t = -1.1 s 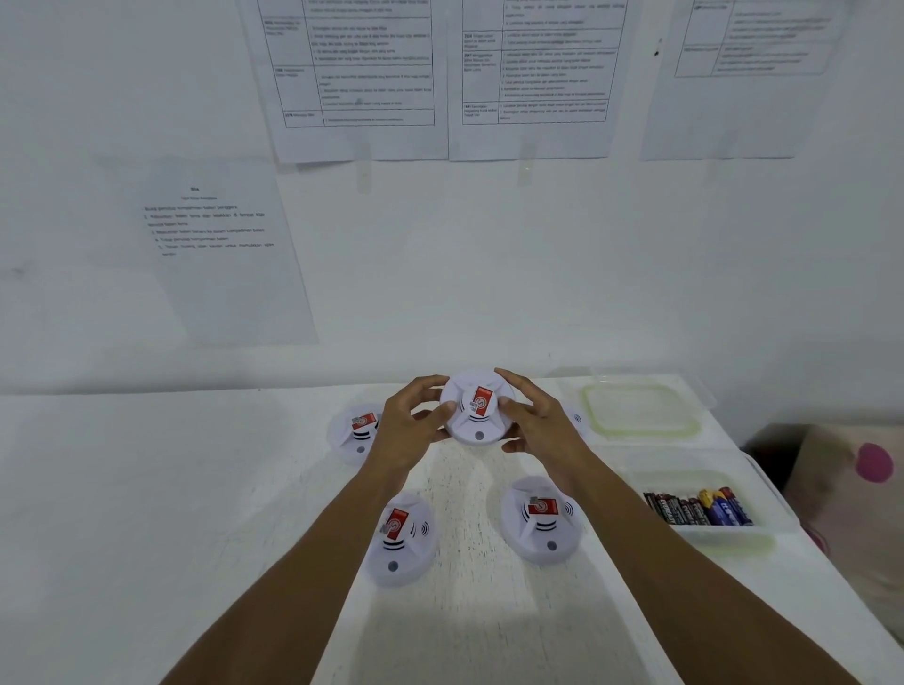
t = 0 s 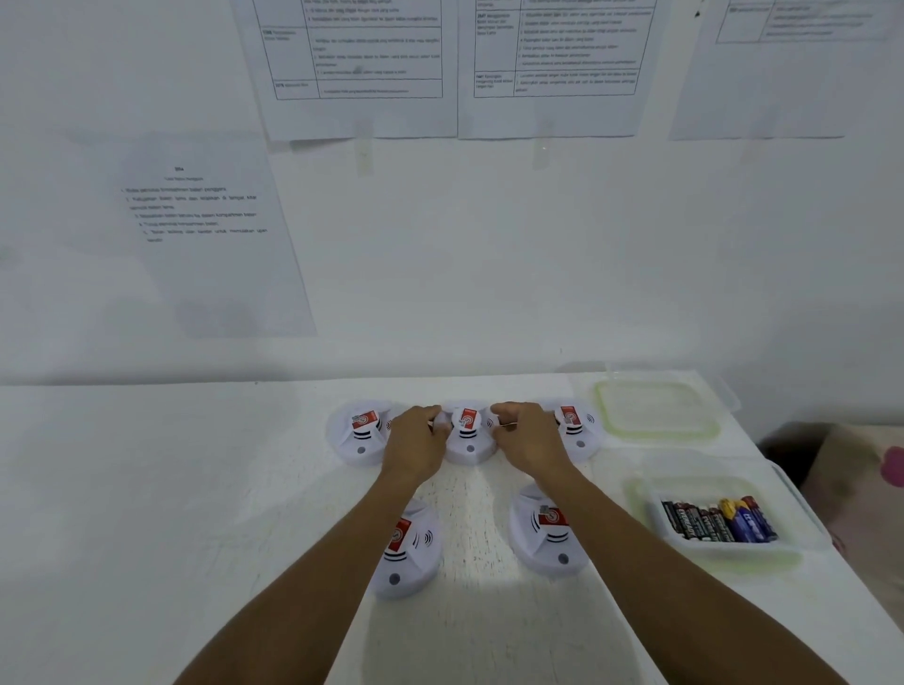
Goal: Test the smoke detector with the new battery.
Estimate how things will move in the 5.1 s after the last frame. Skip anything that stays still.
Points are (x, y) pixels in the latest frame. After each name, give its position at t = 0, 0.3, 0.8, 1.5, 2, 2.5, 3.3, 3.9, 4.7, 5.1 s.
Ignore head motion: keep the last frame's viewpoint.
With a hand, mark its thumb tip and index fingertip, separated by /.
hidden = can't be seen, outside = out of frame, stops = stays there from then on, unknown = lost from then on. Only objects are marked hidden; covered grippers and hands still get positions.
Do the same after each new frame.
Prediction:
white round smoke detector: (571, 427) (571, 427) (573, 429) (580, 393) (564, 410) (571, 420) (576, 422) stops
left hand: (438, 422)/(441, 439) (454, 412)/(445, 395) (554, 447)/(536, 431) (560, 409)/(552, 365) (538, 419)/(527, 376) (543, 427)/(538, 382) (547, 429)/(542, 382) (543, 428)/(538, 382) (547, 426)/(544, 384) (547, 425)/(545, 385)
right hand: (493, 427)/(495, 406) (501, 416)/(500, 401) (599, 417)/(590, 403) (573, 417)/(591, 370) (557, 440)/(575, 384) (562, 449)/(581, 389) (594, 409)/(592, 389) stops

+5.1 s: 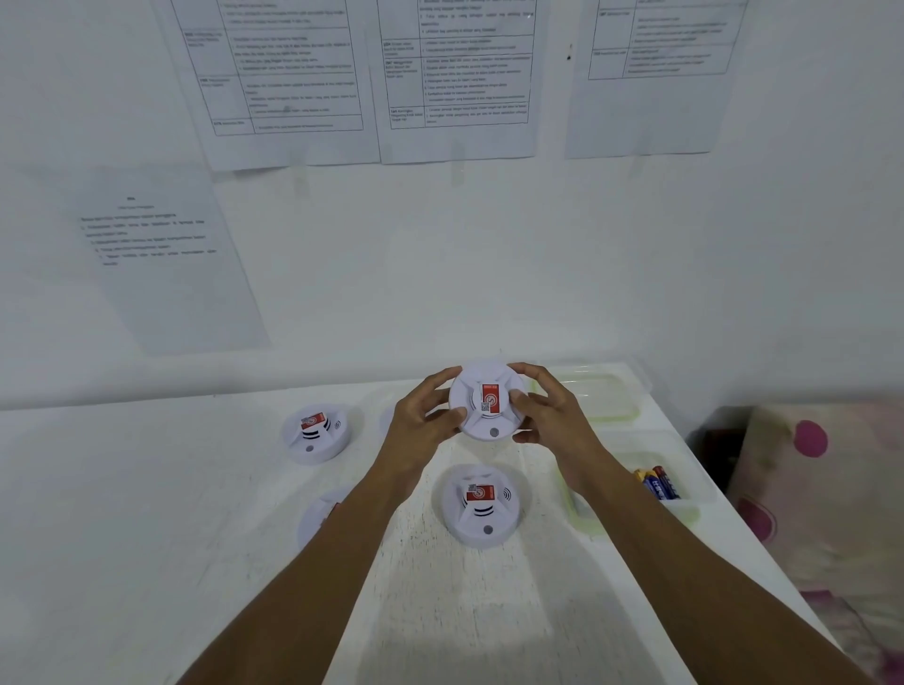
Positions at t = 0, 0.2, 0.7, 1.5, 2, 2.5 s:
white round smoke detector: (487, 400) (489, 399) (490, 398) (491, 395) (490, 393) (499, 420)
left hand: (466, 407)/(463, 372) (468, 407)/(464, 370) (469, 404)/(464, 371) (469, 404)/(466, 368) (471, 401)/(469, 368) (492, 446)/(475, 380)
right hand: (512, 390)/(504, 371) (513, 389)/(505, 370) (513, 387)/(507, 369) (514, 384)/(508, 365) (513, 398)/(504, 365) (517, 459)/(515, 413)

